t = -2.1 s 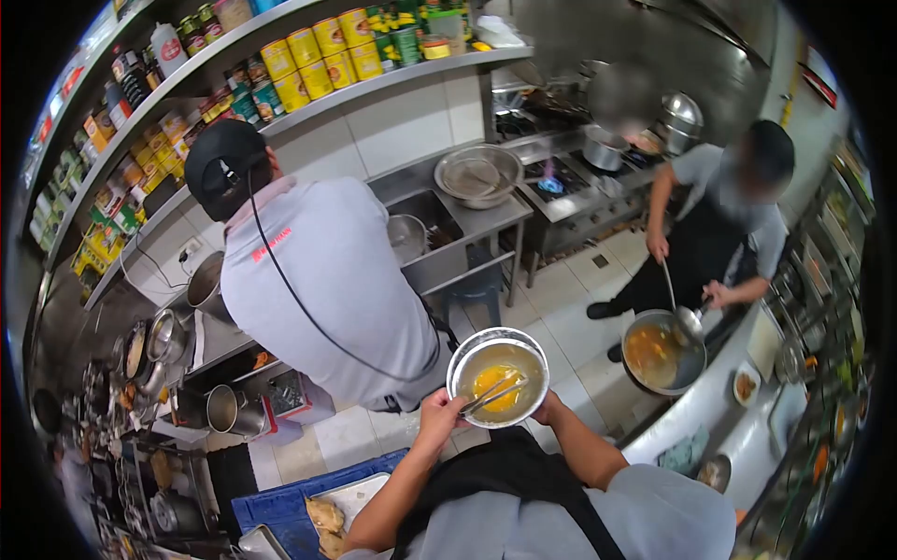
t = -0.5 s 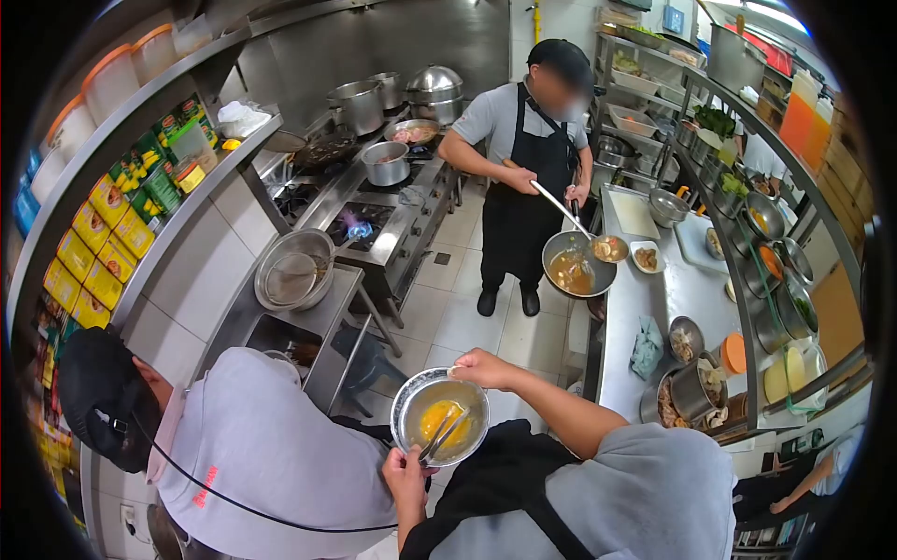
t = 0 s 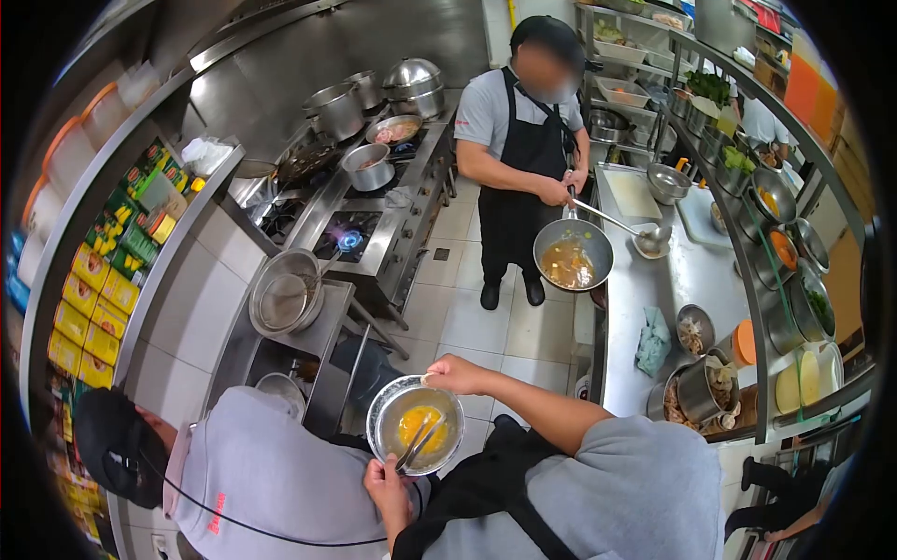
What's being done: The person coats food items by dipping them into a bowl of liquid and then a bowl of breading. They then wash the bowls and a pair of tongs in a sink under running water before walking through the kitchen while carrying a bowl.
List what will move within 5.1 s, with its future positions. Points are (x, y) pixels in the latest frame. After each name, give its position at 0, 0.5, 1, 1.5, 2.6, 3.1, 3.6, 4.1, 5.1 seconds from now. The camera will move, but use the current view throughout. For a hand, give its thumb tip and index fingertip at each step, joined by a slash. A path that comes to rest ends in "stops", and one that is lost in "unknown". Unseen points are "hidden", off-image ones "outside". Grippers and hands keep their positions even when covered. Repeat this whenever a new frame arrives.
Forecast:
small steel bowl: (419, 427) (428, 407) (433, 411) (431, 422) (360, 486) (296, 460) (275, 433) (295, 418) (289, 421)
medium steel breading bowl: (412, 424) (427, 400) (432, 405) (429, 418) (345, 488) (281, 460) (263, 436) (282, 422) hidden
metal tongs: (418, 441) (432, 417) (437, 423) (435, 434) (353, 502) (286, 467) (265, 443) hidden hidden
left hand: (391, 456)/(394, 469) (402, 429)/(404, 442) (408, 434)/(411, 446) (406, 448)/(409, 460) (345, 519)/(351, 526) (285, 481)/(290, 486) (267, 452)/(276, 456) (273, 426)/(280, 433) (237, 422)/(237, 414)
right hand: (427, 383)/(439, 391) (445, 359)/(461, 366) (452, 364)/(466, 373) (446, 376)/(456, 385) (339, 422)/(348, 426) (261, 403)/(265, 403) (230, 424)/(224, 428) (240, 426)/(244, 427) (245, 420)/(248, 421)

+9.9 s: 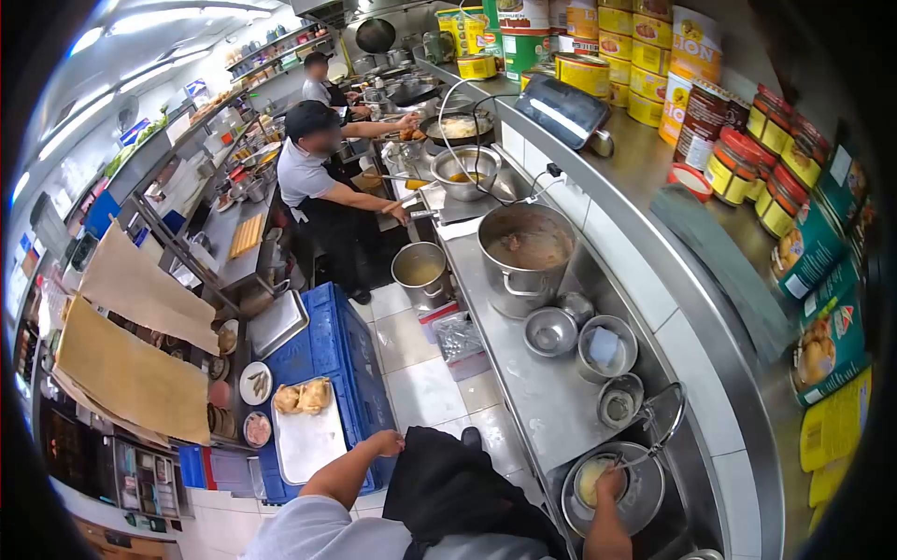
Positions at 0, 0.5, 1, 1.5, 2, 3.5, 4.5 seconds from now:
left hand: (408, 450)/(404, 450) (603, 473)/(604, 468) (643, 475)/(633, 475) (648, 467)/(627, 475) (642, 463)/(636, 465) (627, 472)/(626, 473) (613, 476)/(617, 475)
right hand: (614, 464)/(616, 465) (636, 451)/(634, 454) (660, 459)/(647, 463) (665, 454)/(654, 462) (664, 456)/(652, 458) (630, 486)/(632, 481) (614, 483)/(614, 490)

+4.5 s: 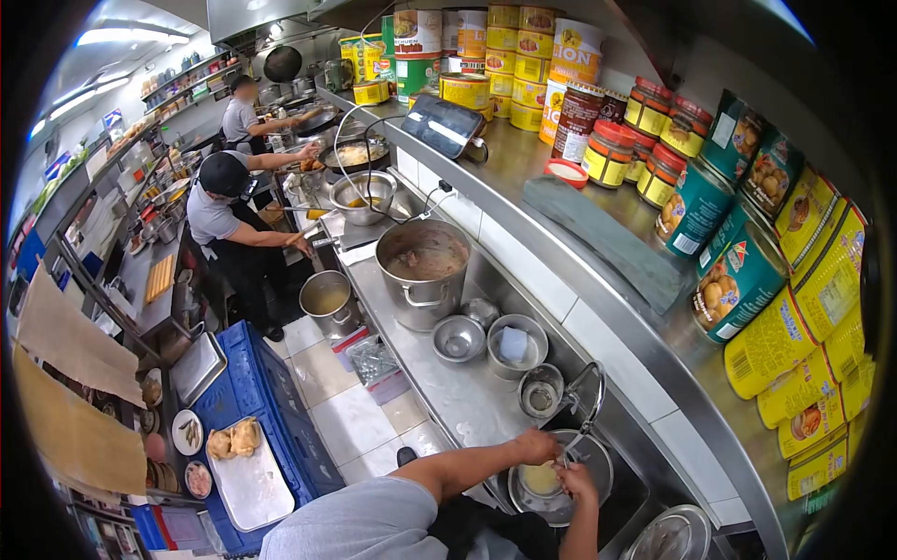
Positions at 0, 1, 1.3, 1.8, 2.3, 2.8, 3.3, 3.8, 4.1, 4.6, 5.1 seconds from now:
metal tongs: (563, 456) (563, 446) (563, 446) (579, 446) (577, 447) (562, 456) (564, 455) (564, 448) (563, 452) (555, 443) (496, 415)
left hand: (553, 461)/(557, 459) (558, 457)/(564, 447) (562, 442)/(561, 441) (571, 440)/(574, 439) (569, 439)/(572, 440) (561, 447)/(562, 449) (562, 444)/(561, 449) (567, 442)/(565, 445) (568, 446)/(565, 448) (552, 456)/(561, 447) (483, 425)/(496, 414)
right hand: (557, 467)/(559, 474) (559, 456)/(561, 455) (558, 456)/(558, 457) (574, 450)/(584, 442) (569, 454)/(580, 441) (559, 461)/(561, 454) (556, 461)/(559, 455) (563, 454)/(565, 449) (561, 459)/(568, 450) (566, 437)/(565, 432) (563, 483)/(578, 484)

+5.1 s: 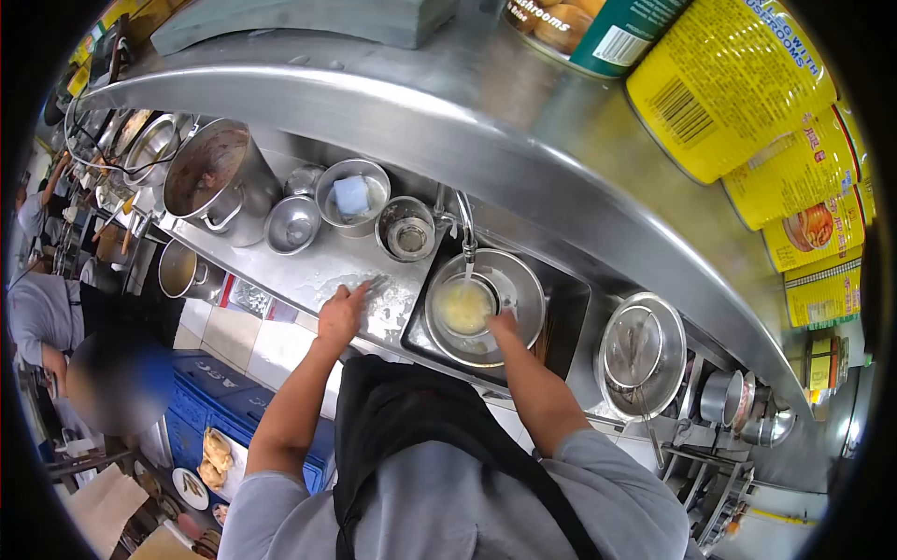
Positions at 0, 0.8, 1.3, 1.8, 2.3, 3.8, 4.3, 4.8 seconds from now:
small steel bowl: (465, 305) (462, 311) (482, 304) (482, 294) (486, 285) (475, 289) (472, 286) (451, 296)
left hand: (362, 304)/(368, 284) (361, 304)/(368, 279) (456, 272)/(460, 266) (481, 332)/(486, 324) (460, 322)/(464, 307) (475, 332)/(490, 316) (483, 307)/(494, 287) (440, 286)/(438, 288)
right hand: (491, 313)/(508, 307) (494, 296)/(501, 284) (495, 315)/(498, 305) (497, 313)/(504, 320) (507, 298)/(510, 295) (493, 298)/(493, 295) (478, 307)/(478, 295) (483, 312)/(500, 313)

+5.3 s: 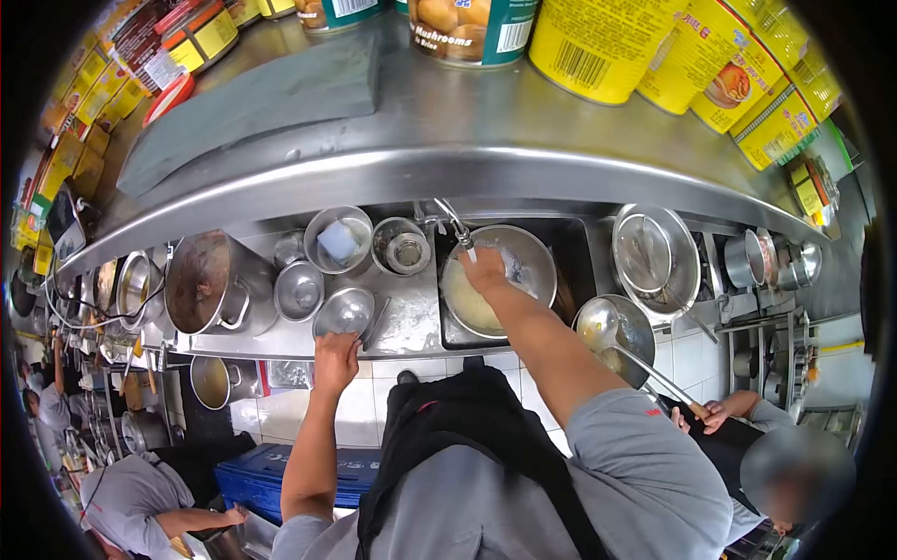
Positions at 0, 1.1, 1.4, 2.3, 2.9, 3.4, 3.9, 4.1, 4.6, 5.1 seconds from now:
medium steel breading bowl: (488, 277) (488, 265) (481, 269) (478, 289) (488, 278) (467, 253) (491, 288) (490, 261) (508, 262) (519, 254)
left hand: (360, 344)/(359, 336) (502, 296)/(498, 290) (515, 289)/(516, 275) (491, 267)/(488, 247) (459, 258)/(467, 271) (460, 247)/(470, 257) (495, 294)/(490, 292) (500, 280)/(511, 260) (508, 300)/(508, 292) (522, 299)/(522, 292)
right hand: (467, 258)/(470, 257) (518, 282)/(527, 286) (517, 279)/(520, 277) (501, 232)/(486, 239) (524, 245)/(511, 252) (476, 259)/(489, 245) (505, 280)/(509, 275) (509, 273)/(518, 248) (533, 265)/(537, 255) (543, 264)/(551, 251)

